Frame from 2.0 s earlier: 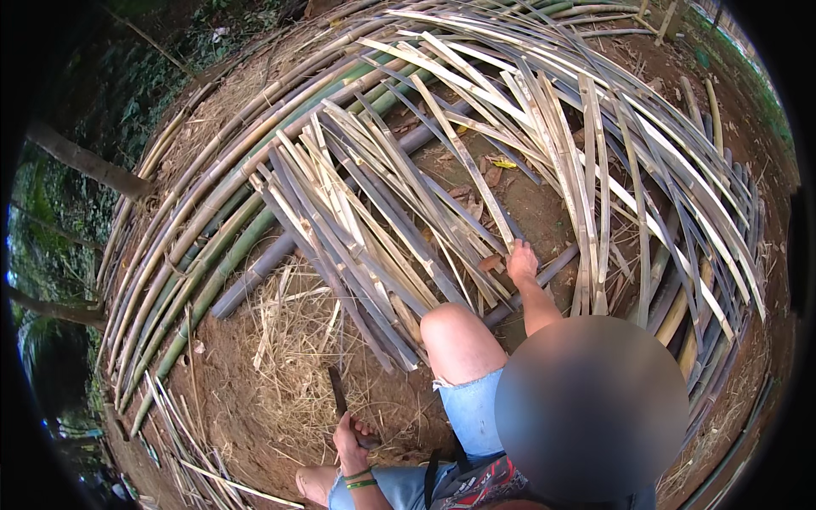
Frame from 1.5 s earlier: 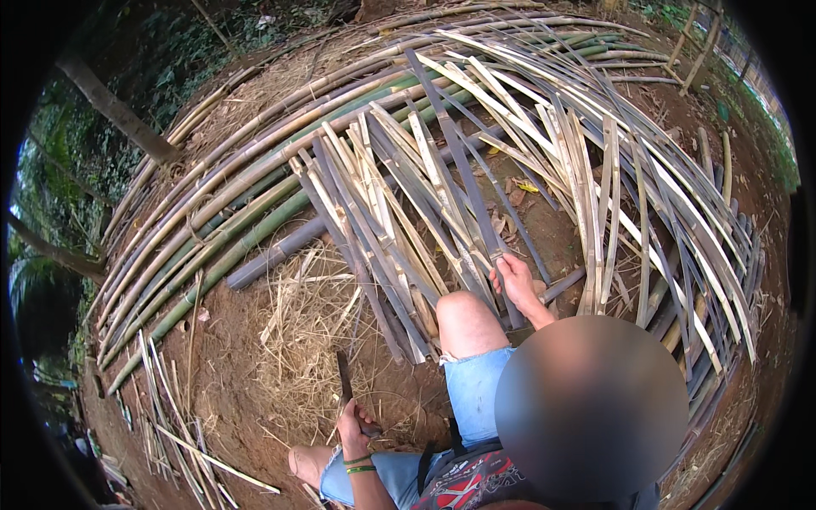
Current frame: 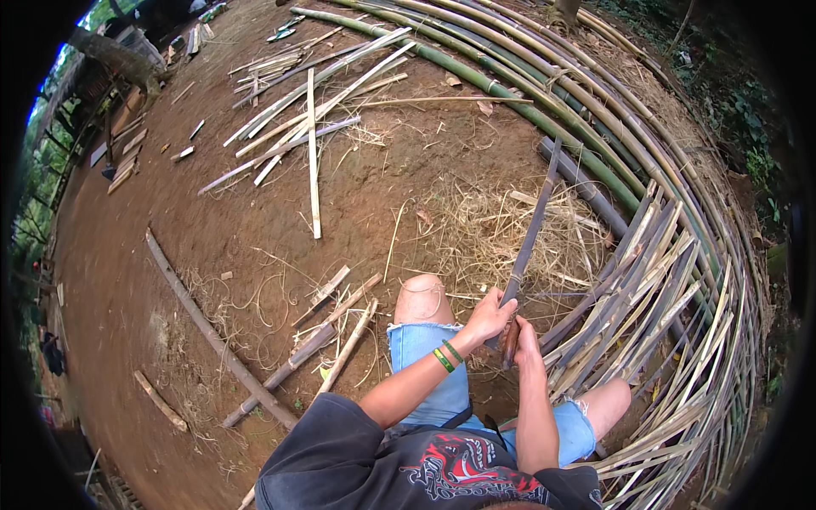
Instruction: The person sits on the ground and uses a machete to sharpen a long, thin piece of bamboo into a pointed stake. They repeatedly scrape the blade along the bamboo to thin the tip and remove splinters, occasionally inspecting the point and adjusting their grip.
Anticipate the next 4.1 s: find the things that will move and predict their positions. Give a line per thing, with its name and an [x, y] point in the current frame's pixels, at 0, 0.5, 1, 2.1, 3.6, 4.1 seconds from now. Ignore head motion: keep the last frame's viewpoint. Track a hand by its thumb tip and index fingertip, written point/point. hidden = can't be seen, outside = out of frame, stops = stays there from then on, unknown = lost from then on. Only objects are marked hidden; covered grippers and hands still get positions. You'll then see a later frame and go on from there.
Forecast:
machete with dark blade: [514, 319] [550, 290] [542, 317] [558, 198] [563, 180] [544, 182]
long flat bamboo strip, dark on one side: [530, 238] [520, 227] [517, 235] [514, 112] [624, 178] [632, 165]
left hand: [513, 300]/[503, 304] [487, 282]/[481, 296] [483, 285]/[480, 303] [422, 62]/[409, 44] [580, 185]/[591, 149] [596, 152]/[577, 116]
right hand: [517, 314]/[508, 323] [534, 319]/[531, 333] [532, 321]/[531, 335] [551, 290]/[530, 302] [559, 240]/[535, 268] [536, 249]/[514, 278]

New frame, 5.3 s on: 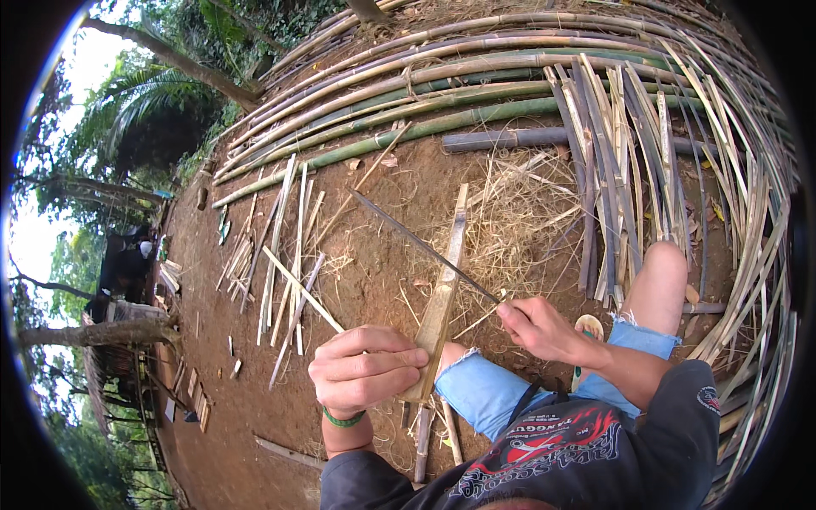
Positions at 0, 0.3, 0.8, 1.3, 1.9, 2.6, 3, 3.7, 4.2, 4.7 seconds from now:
machete with dark blade: [436, 255] [444, 241] [424, 249] [439, 237] [371, 270] [426, 251] [440, 247] [424, 265] [417, 277] [442, 262]
long flat bamboo strip, dark on one side: [446, 280] [439, 272] [423, 269] [418, 263] [363, 279] [364, 275] [368, 272] [369, 274] [386, 297] [377, 311]
left hand: [417, 388]/[414, 371] [404, 365]/[395, 353] [384, 368]/[367, 356] [381, 355]/[347, 341] [243, 385]/[261, 332] [245, 392]/[264, 341] [249, 396]/[268, 338] [218, 388]/[247, 332] [248, 436]/[288, 392] [254, 443]/[288, 397]
right hand: [500, 311]/[510, 333] [491, 292]/[499, 309] [478, 296]/[489, 319] [482, 267]/[495, 289] [443, 325]/[456, 340] [451, 296]/[464, 320] [464, 288]/[471, 313] [463, 302]/[474, 321] [460, 309]/[473, 325] [465, 285]/[479, 305]

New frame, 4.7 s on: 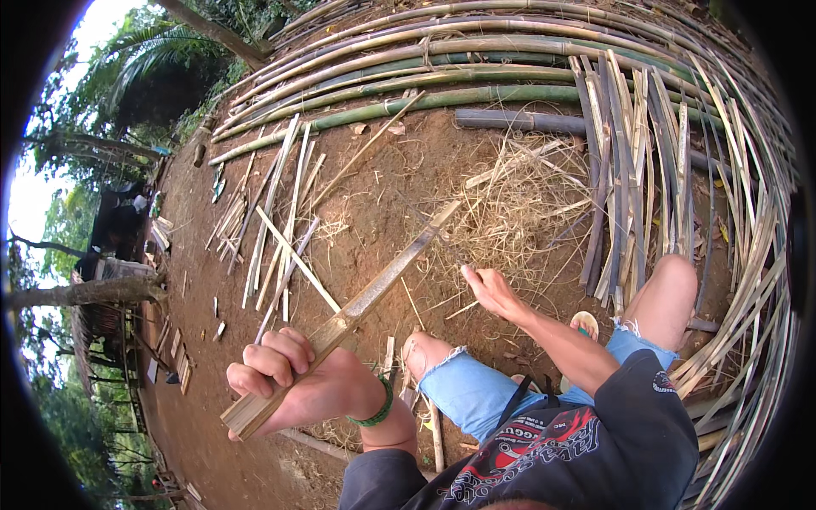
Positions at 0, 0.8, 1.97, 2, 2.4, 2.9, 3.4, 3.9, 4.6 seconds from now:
machete with dark blade: [444, 238] [474, 270] [501, 244] [495, 238] [462, 230] [506, 244] [510, 245] [408, 230] [448, 218]
long flat bamboo strip, dark on one side: [376, 288] [414, 297] [399, 265] [400, 261] [402, 236] [406, 232] [398, 223] [400, 210] [372, 217]
left hand: [228, 435]/[267, 383] [185, 431]/[238, 413] [150, 384]/[195, 346] [145, 376]/[190, 341] [139, 329]/[194, 277] [134, 322]/[191, 268] [130, 289]/[192, 242] [129, 239]/[190, 208] [139, 260]/[169, 216]
right hand: [466, 266]/[478, 289] [492, 288]/[502, 312] [510, 268]/[516, 295] [509, 267]/[514, 295] [490, 269]/[494, 299] [517, 265]/[523, 292] [520, 265]/[528, 292] [464, 280]/[468, 308] [475, 269]/[478, 300]

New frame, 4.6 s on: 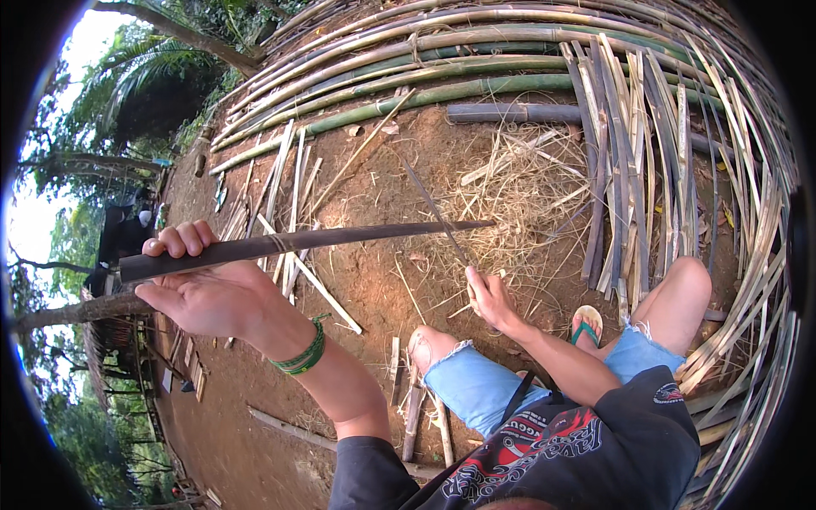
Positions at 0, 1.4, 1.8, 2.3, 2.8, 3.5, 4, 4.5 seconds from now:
machete with dark blade: [441, 219] [405, 251] [392, 261] [380, 316] [452, 257] [482, 266] [490, 261] [477, 268]
long flat bamboo strip, dark on one side: [351, 235] [386, 297] [381, 290] [402, 303] [450, 301] [437, 304] [435, 292] [393, 299]
left hand: [135, 293]/[156, 252] [222, 455]/[244, 393] [215, 446]/[243, 387] [230, 467]/[258, 407] [269, 496]/[296, 451] [267, 499]/[284, 454] [257, 490]/[270, 437] [212, 440]/[247, 414]
right hand: [471, 271]/[476, 301] [460, 321]/[462, 351] [459, 342]/[467, 362] [471, 380]/[481, 392] [499, 324]/[504, 352] [502, 291]/[506, 319] [507, 287]/[511, 313] [501, 292]/[515, 313]

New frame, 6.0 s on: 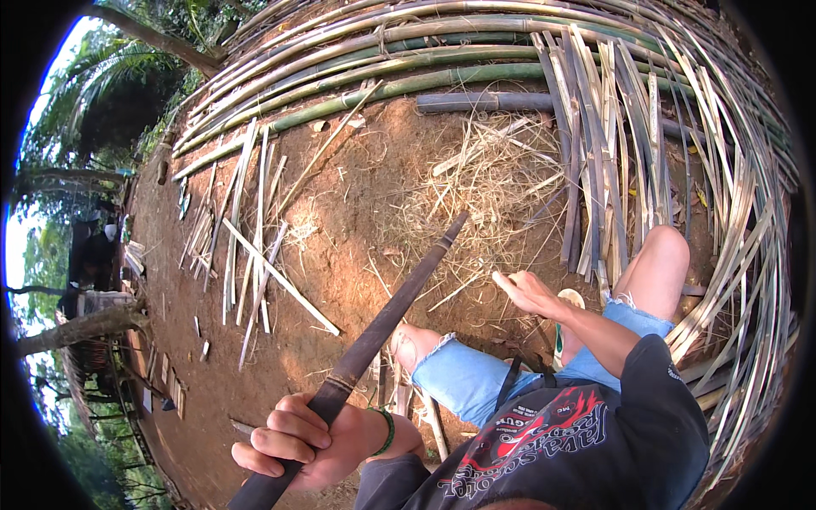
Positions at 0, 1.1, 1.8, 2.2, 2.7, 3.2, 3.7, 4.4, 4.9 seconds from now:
machete with dark blade: [469, 261] [471, 269] [466, 260] [458, 266] [467, 263] [462, 253] [454, 260] [444, 253] [475, 233]
long flat bamboo strip, dark on one side: [398, 306] [417, 315] [420, 317] [419, 321] [421, 315] [412, 304] [388, 305] [402, 289] [400, 279]
left hand: [245, 472]/[276, 460] [280, 498]/[313, 485] outside/[339, 499] outside/[357, 504] outside/[354, 506] outside/[323, 491] [245, 499]/[260, 448] [246, 507]/[260, 447] [223, 502]/[236, 433]
right hand: [497, 276]/[517, 297] [502, 284]/[527, 298] [503, 270]/[530, 281] [490, 278]/[521, 292] [496, 276]/[525, 290] [493, 267]/[518, 280] [478, 273]/[498, 294] [480, 287]/[490, 308] [486, 257]/[490, 281]

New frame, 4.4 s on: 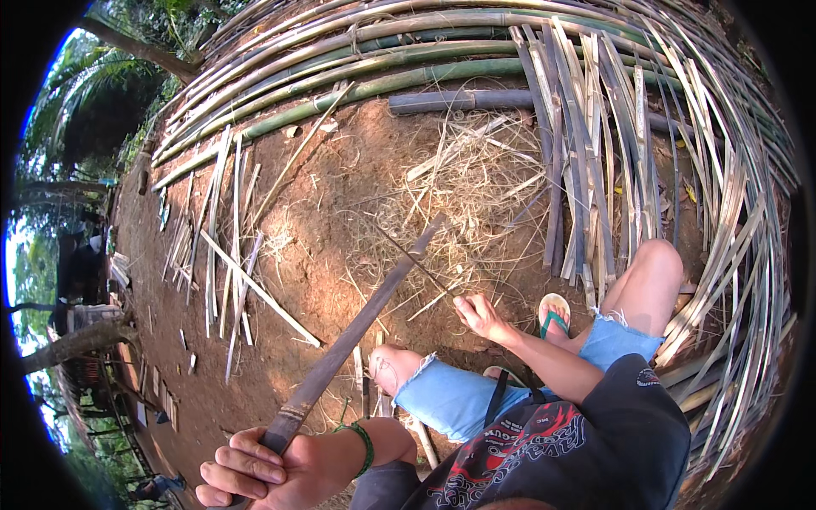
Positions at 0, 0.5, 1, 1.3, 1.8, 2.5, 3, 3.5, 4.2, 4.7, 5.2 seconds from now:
machete with dark blade: [418, 264] [452, 240] [452, 235] [395, 251] [398, 256] [445, 247] [432, 242] [441, 235] [460, 235] [353, 107] [317, 7]
long flat bamboo strip, dark on one side: [361, 324] [360, 311] [343, 300] [335, 300] [323, 303] [327, 298] [328, 294] [331, 291] [306, 290] [208, 243] [311, 22]
left hand: outside/[228, 491] outside/[203, 479] [141, 501]/[177, 477] [148, 486]/[175, 449] [133, 468]/[177, 442] [133, 464]/[172, 430] [127, 466]/[161, 438] [131, 472]/[157, 442] [109, 443]/[134, 402] [46, 293]/[91, 215] [187, 248]/[231, 225]
right hand: [457, 299]/[468, 319] [463, 264]/[469, 289] [461, 252]/[470, 279] [431, 293]/[442, 308] [439, 292]/[453, 308] [456, 274]/[467, 295] [448, 264]/[463, 287] [465, 263]/[476, 287] [472, 259]/[480, 284] [392, 222]/[390, 198] [352, 115]/[353, 130]

